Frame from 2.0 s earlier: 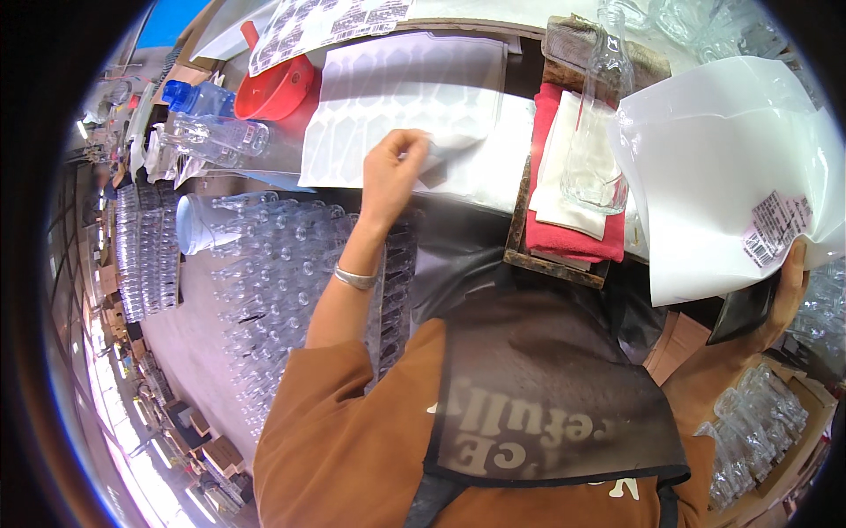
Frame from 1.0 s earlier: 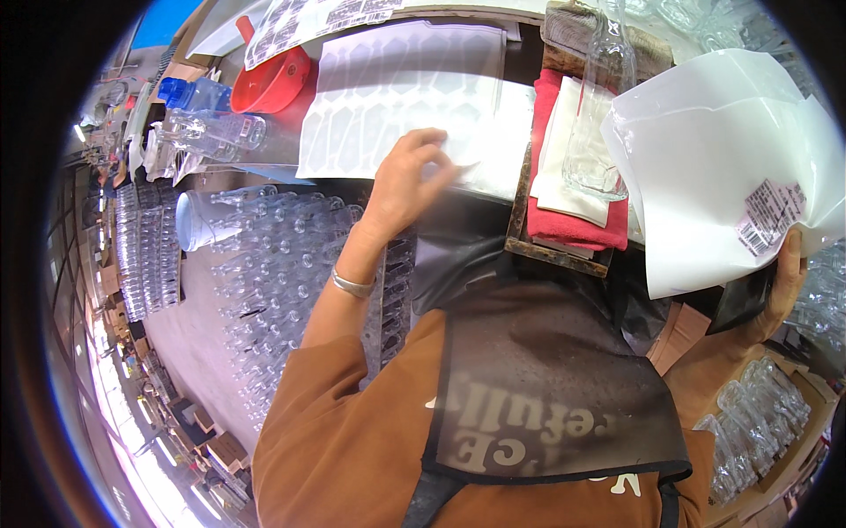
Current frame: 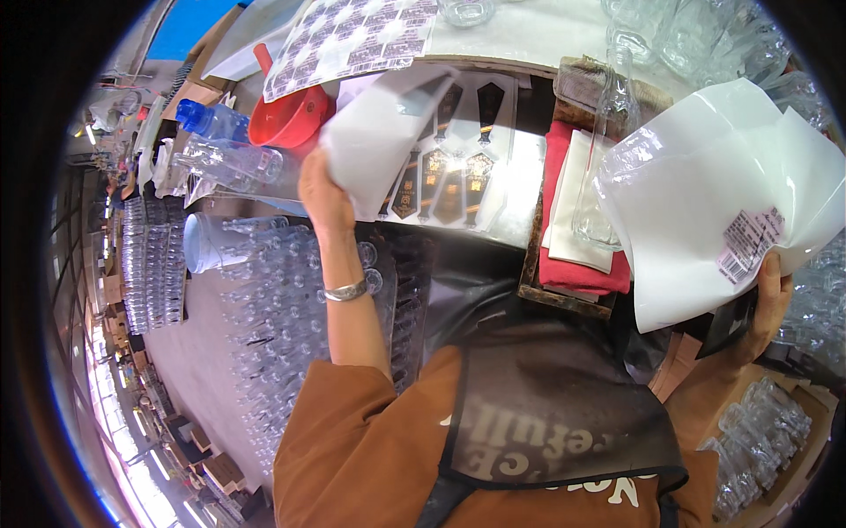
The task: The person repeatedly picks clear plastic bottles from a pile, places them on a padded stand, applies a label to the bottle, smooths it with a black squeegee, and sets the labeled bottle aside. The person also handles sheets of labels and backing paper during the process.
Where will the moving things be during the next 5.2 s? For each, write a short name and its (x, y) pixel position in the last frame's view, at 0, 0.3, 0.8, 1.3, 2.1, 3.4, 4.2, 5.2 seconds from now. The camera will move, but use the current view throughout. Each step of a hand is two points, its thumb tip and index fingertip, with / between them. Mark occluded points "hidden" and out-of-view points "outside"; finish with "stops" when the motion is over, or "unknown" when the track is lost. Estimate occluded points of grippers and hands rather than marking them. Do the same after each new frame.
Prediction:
white backing sheet with barcode label: (707, 201) (707, 202) (705, 204) (708, 209) (706, 210) (712, 38) hidden hidden
white translucent cover sheet: (377, 132) (414, 142) (378, 129) (380, 136) (340, 141) (356, 27) (608, 128) (698, 133)
black squeegee: (727, 326) (724, 330) (723, 328) (721, 333) (723, 337) (766, 164) (754, 251) (747, 326)
black tie-shaped label: hidden hidden hidden hidden hidden (444, 41) (609, 212) (712, 221)
black tie-shaped label: hidden hidden hidden hidden hidden (524, 123) (540, 281) (343, 122)
left hand: (322, 152)/(336, 144) (435, 139)/(434, 136) (403, 120)/(402, 101) (471, 142)/(468, 122) (319, 119)/(335, 119) unknown
right hand: (768, 255)/(765, 224) (763, 263)/(762, 229) (761, 261)/(757, 228) (760, 267)/(757, 236) (762, 276)/(762, 241) (769, 62)/(739, 48) (742, 84)/(686, 73) (807, 235)/(778, 189)

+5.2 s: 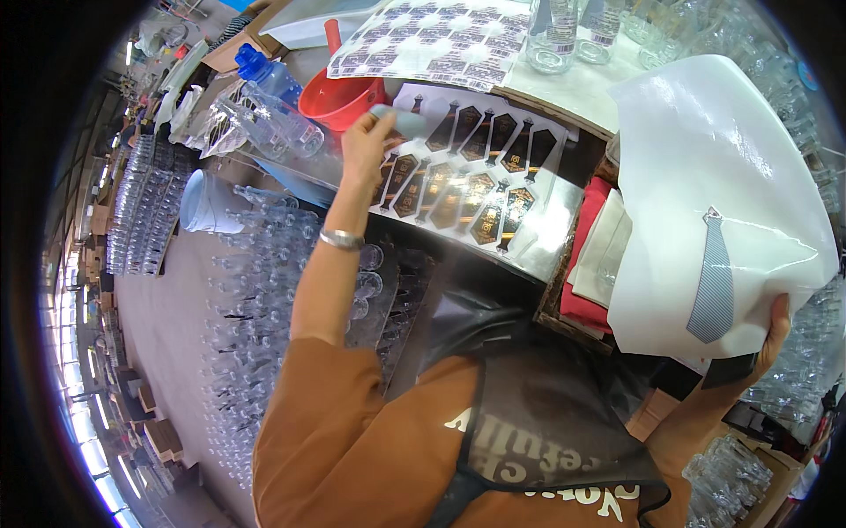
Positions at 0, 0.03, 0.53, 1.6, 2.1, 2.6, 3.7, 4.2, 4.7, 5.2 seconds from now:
white translucent cover sheet: (714, 211) (711, 209) (697, 213) (736, 218) (771, 227) hidden hidden hidden hidden hidden
black squeegee: (728, 371) (727, 369) (716, 366) (701, 340) (821, 334) hidden (673, 344) (669, 276) (668, 261) hidden
black tie-shaped label: (711, 284) (709, 282) (693, 284) (670, 208) (587, 237) (628, 219) (636, 257) (640, 241) (632, 240) (621, 245)
black tie-shaped label: (400, 121) (393, 114) (444, 133) stops
left hand: (410, 115)/(415, 119) (401, 107)/(404, 111) (429, 131)/(425, 133) (648, 289)/(698, 257) (550, 267)/(577, 250) (629, 198)/(645, 198) (642, 296)/(666, 232) (599, 339)/(622, 300) (626, 259)/(650, 204) (628, 225)/(653, 181)
right hand: (787, 301)/(769, 265) (786, 300)/(768, 263) (775, 292)/(765, 262) (766, 268)/(756, 233) unknown

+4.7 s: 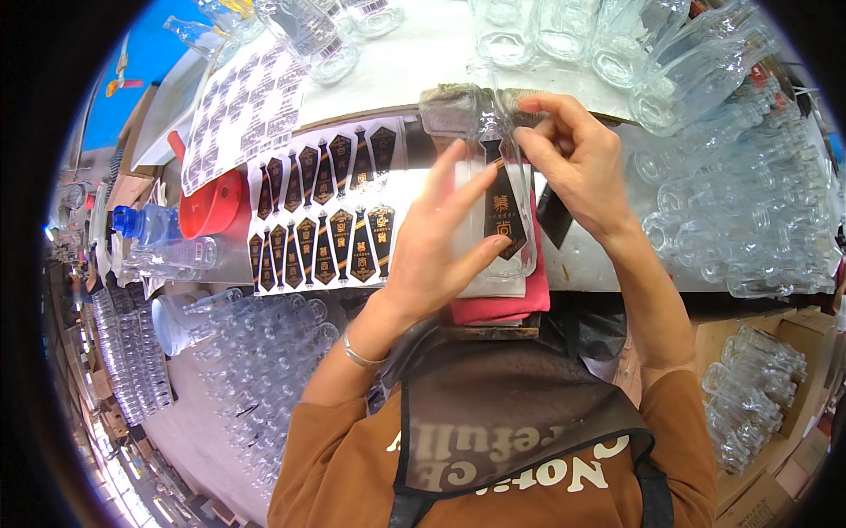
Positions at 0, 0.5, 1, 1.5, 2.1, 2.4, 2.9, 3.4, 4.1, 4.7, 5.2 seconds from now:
black squeegee: (554, 215) hidden hidden hidden hidden hidden (557, 236) (557, 221) (584, 201) (549, 111) (522, 92)
left hand: (499, 237)/(493, 164) (489, 195)/(490, 131) (465, 213)/(454, 171) (485, 221)/(463, 169) (485, 223)/(464, 171) (483, 222)/(459, 168) (488, 192)/(481, 132) (492, 195)/(470, 127) (484, 136)/(466, 137) (501, 144)/(474, 134) (502, 140)/(483, 132)
right hand: (518, 139)/(523, 112) (506, 218)/(521, 170) (527, 225)/(522, 199) (511, 223)/(514, 195) (511, 224)/(515, 197) (516, 216)/(515, 195) (507, 127)/(509, 170) (498, 123)/(507, 161) (615, 150)/(573, 157) (558, 107)/(547, 79) (522, 83)/(503, 54)

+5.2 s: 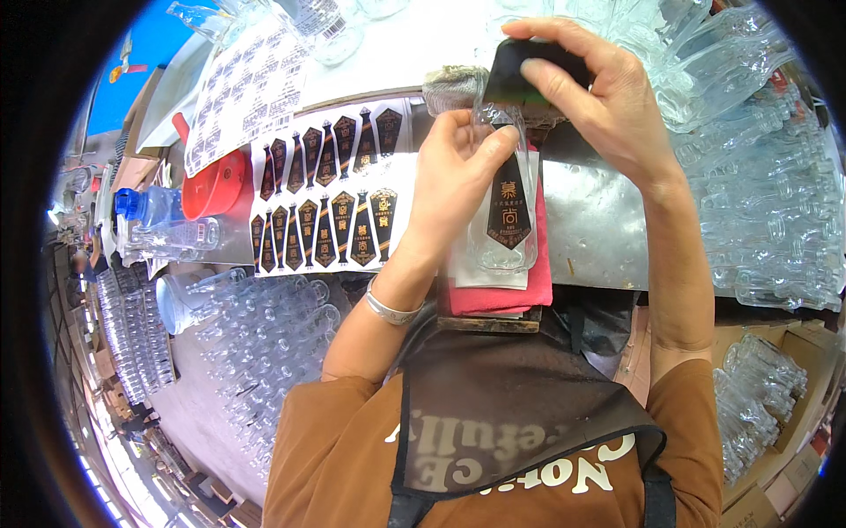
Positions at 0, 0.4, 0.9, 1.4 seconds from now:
black squeegee: (531, 75) (511, 218) (545, 93) (487, 189)
left hand: (510, 125)/(491, 116) (434, 124)/(457, 125) (505, 268)/(449, 150) (507, 265)/(457, 174)
right hand: (532, 66)/(513, 35) (538, 203)/(514, 190) (550, 111)/(540, 84) (522, 224)/(502, 206)

